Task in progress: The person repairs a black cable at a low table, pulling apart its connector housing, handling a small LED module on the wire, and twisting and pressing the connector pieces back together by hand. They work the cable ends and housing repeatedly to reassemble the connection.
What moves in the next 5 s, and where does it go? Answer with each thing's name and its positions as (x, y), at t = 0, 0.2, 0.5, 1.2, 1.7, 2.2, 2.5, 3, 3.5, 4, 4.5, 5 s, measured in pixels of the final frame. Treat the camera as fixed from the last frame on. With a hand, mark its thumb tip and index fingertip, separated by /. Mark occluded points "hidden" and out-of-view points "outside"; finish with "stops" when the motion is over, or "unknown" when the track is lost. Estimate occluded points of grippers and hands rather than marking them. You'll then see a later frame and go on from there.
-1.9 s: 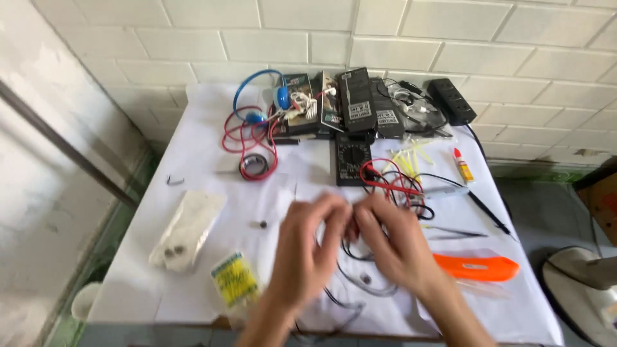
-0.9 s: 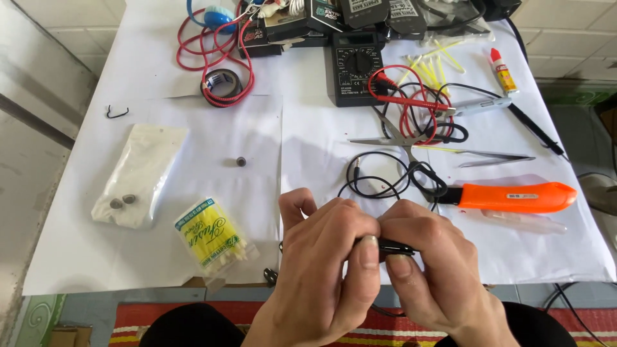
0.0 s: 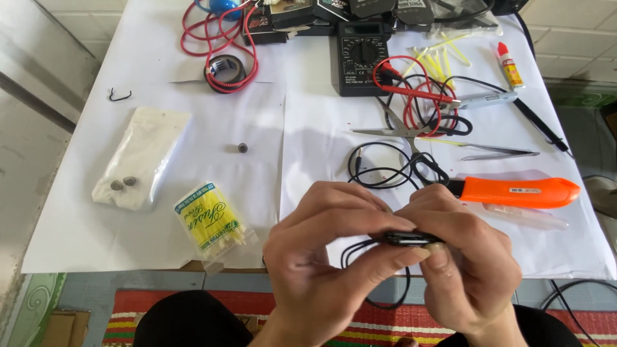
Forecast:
black earphone cable with inline circuit board: (405, 239) (396, 218) (390, 210) (403, 223) (414, 231) (410, 229) (409, 226) (418, 231) (418, 234) (422, 240) (427, 236) (420, 240)
black plastic housing half: (407, 236) (396, 216) (390, 208) (403, 223) (414, 232) (410, 230) (409, 228) (419, 232) (418, 236) (422, 241) (427, 238) (420, 240)
black plastic housing half: (409, 243) (398, 219) (393, 212) (406, 223) (414, 229) (410, 227) (409, 224) (419, 229) (418, 232) (422, 237) (428, 234) (420, 237)
left hand: (416, 254)/(403, 230) (401, 229)/(386, 208) (400, 228)/(393, 201) (377, 220)/(385, 220) (384, 244)/(397, 228) (381, 241)/(393, 227) (380, 234)/(395, 224) (388, 243)/(398, 223) (392, 241)/(395, 230) (391, 251)/(397, 239) (405, 251)/(402, 234) (411, 252)/(409, 232)
right hand: (423, 248)/(407, 227) (408, 228)/(431, 199) (410, 229)/(430, 216) (425, 248)/(437, 223) (434, 251)/(444, 244) (422, 251)/(429, 258) (424, 251)/(427, 260) (447, 258)/(449, 245) (443, 255)/(447, 246) (449, 265)/(454, 253) (455, 268)/(458, 250) (443, 265)/(448, 248)

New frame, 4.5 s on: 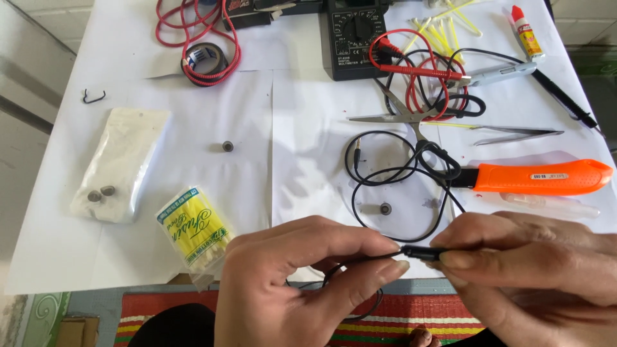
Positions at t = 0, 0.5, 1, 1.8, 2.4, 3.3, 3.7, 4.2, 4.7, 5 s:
black earphone cable with inline circuit board: (421, 253) (413, 257) (408, 252) (426, 268) (434, 269) (434, 280) (438, 285) (437, 281) (446, 285) (430, 281)
black plastic housing half: (421, 254) (413, 258) (408, 253) (426, 271) (434, 273) (434, 283) (438, 289) (437, 285) (446, 289) (430, 284)
black plastic housing half: (421, 250) (413, 254) (408, 249) (426, 264) (434, 266) (434, 275) (438, 280) (437, 278) (446, 280) (431, 276)
left hand: (393, 276)/(388, 257) (400, 277)/(396, 255) (397, 275)/(394, 248) (401, 280)/(413, 257) (399, 277)/(412, 246) (425, 286)/(418, 247) (415, 289)/(417, 259) (409, 296)/(421, 260) (412, 284)/(425, 260) (415, 295)/(419, 255)
right hand: (456, 284)/(458, 267) (442, 281)/(447, 264) (434, 280)/(446, 264) (437, 281)/(481, 259) (454, 299)/(508, 273) (467, 304)/(507, 289) (481, 322)/(503, 296) (466, 303)/(501, 306) (460, 308)/(503, 270) (553, 248)/(468, 280)

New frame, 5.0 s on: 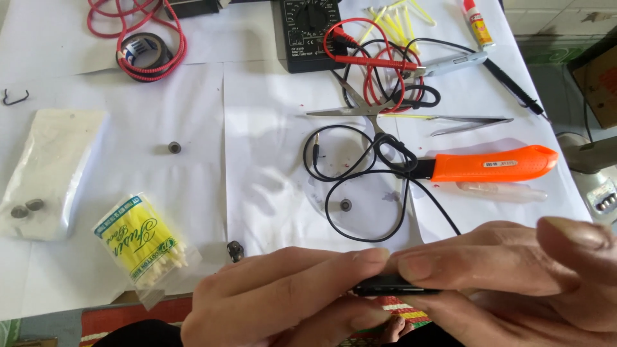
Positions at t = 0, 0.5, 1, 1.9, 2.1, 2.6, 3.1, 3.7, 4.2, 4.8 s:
black earphone cable with inline circuit board: (393, 287) (401, 295) (387, 278) (368, 239) (373, 247) (373, 255) (383, 252) (379, 244) (356, 239) (352, 213)
black plastic housing half: (393, 291) (401, 299) (387, 281) (368, 242) (373, 250) (373, 258) (383, 256) (379, 246) (354, 242) (337, 219)
black plastic housing half: (393, 282) (402, 291) (387, 275) (365, 238) (371, 246) (374, 252) (384, 250) (379, 242) (356, 238) (352, 205)
left hand: (375, 311)/(377, 268) (369, 309)/(384, 284) (377, 291)/(374, 263) (353, 277)/(357, 230) (342, 268)/(345, 238) (354, 269)/(344, 240) (355, 261)/(349, 238) (357, 248)/(356, 238) (342, 243)/(362, 254) (324, 225)/(340, 241)
right hand: (512, 242)/(433, 278) (423, 323)/(441, 282) (420, 286)/(432, 266) (393, 241)/(387, 217) (383, 260)/(381, 229) (391, 268)/(388, 239) (386, 284)/(386, 234) (391, 255)/(390, 245) (375, 236)/(370, 229) (375, 207)/(376, 191)

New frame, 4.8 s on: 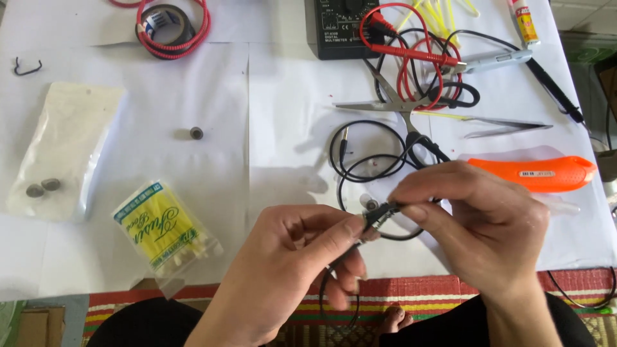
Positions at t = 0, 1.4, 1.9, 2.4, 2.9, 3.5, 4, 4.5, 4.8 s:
black earphone cable with inline circuit board: (382, 218) (378, 253) (379, 252) (356, 253) (357, 257) (359, 232) (369, 226) (390, 244) (387, 250)
black plastic housing half: (366, 224) (356, 199) (363, 206) (333, 194) (333, 197) (312, 171) (316, 174) (320, 177) (320, 177)
black plastic housing half: (383, 209) (387, 196) stops
left hand: (353, 229)/(368, 246) (337, 218)/(349, 211) (338, 226)/(350, 224) (310, 221)/(322, 212) (308, 224)/(320, 217) (303, 206)/(312, 195) (364, 232)/(350, 201) (380, 261)/(379, 252) (372, 271)/(379, 260)
right hand: (405, 212)/(409, 197) (392, 254)/(403, 258) (406, 258)/(410, 241) (425, 269)/(425, 246) (428, 271)/(423, 248) (420, 248)/(420, 226) (418, 246)/(421, 232) (438, 254)/(443, 245) (436, 250)/(442, 247)

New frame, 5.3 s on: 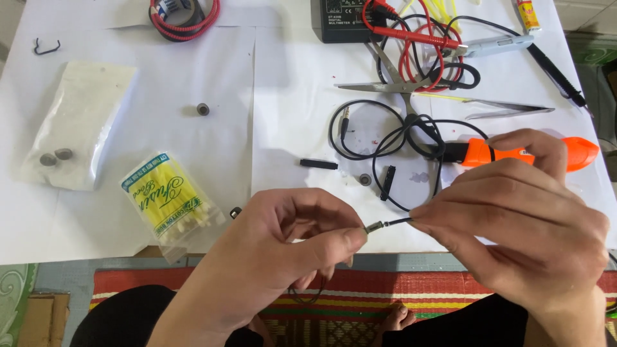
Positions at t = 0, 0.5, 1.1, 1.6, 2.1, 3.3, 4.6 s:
black earphone cable with inline circuit board: (373, 227) (383, 252) (384, 247) (387, 254) (387, 254) (337, 209) (332, 167)
left hand: (355, 242)/(362, 237) (362, 264)/(369, 260) (365, 263)/(373, 265) (369, 267)/(375, 269) (371, 266)/(378, 264) (311, 229)/(326, 177) (303, 165)/(299, 162)
right hand: (414, 219)/(421, 224) (447, 249)/(450, 246) (411, 254)/(406, 250) (411, 268)/(411, 253) (415, 274)/(411, 255) (361, 222)/(360, 213) (365, 180)/(362, 169)

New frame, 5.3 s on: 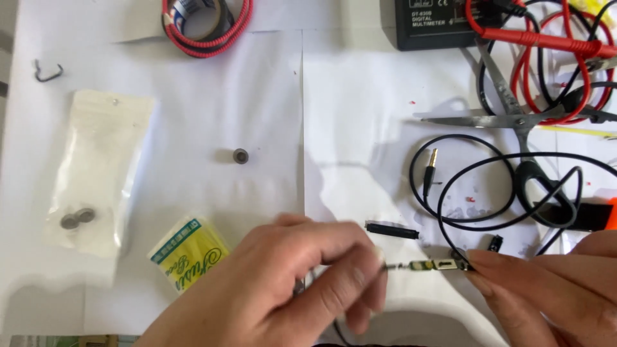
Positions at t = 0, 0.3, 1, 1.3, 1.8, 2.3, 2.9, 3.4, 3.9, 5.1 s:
black earphone cable with inline circuit board: (432, 264) (435, 270) (456, 293) (437, 296) (412, 248) (399, 231) (397, 230) (398, 222) (401, 219) (418, 247)
left hand: (380, 263)/(371, 318) (368, 258)/(379, 308) (398, 339)/(391, 318) (366, 310)/(364, 291) (354, 249)/(351, 249) (335, 235)/(334, 238) (340, 233)/(333, 236) (342, 226)/(334, 227) (341, 219)/(336, 219) (325, 210)/(323, 206)
right hand: (484, 288)/(485, 264) (483, 286)/(483, 287) (546, 333)/(531, 292) (550, 332)/(551, 334) (493, 262)/(503, 255) (475, 252)/(476, 237) (470, 258)/(463, 234) (468, 255)/(470, 229) (471, 256)/(474, 233) (498, 289)/(499, 283)

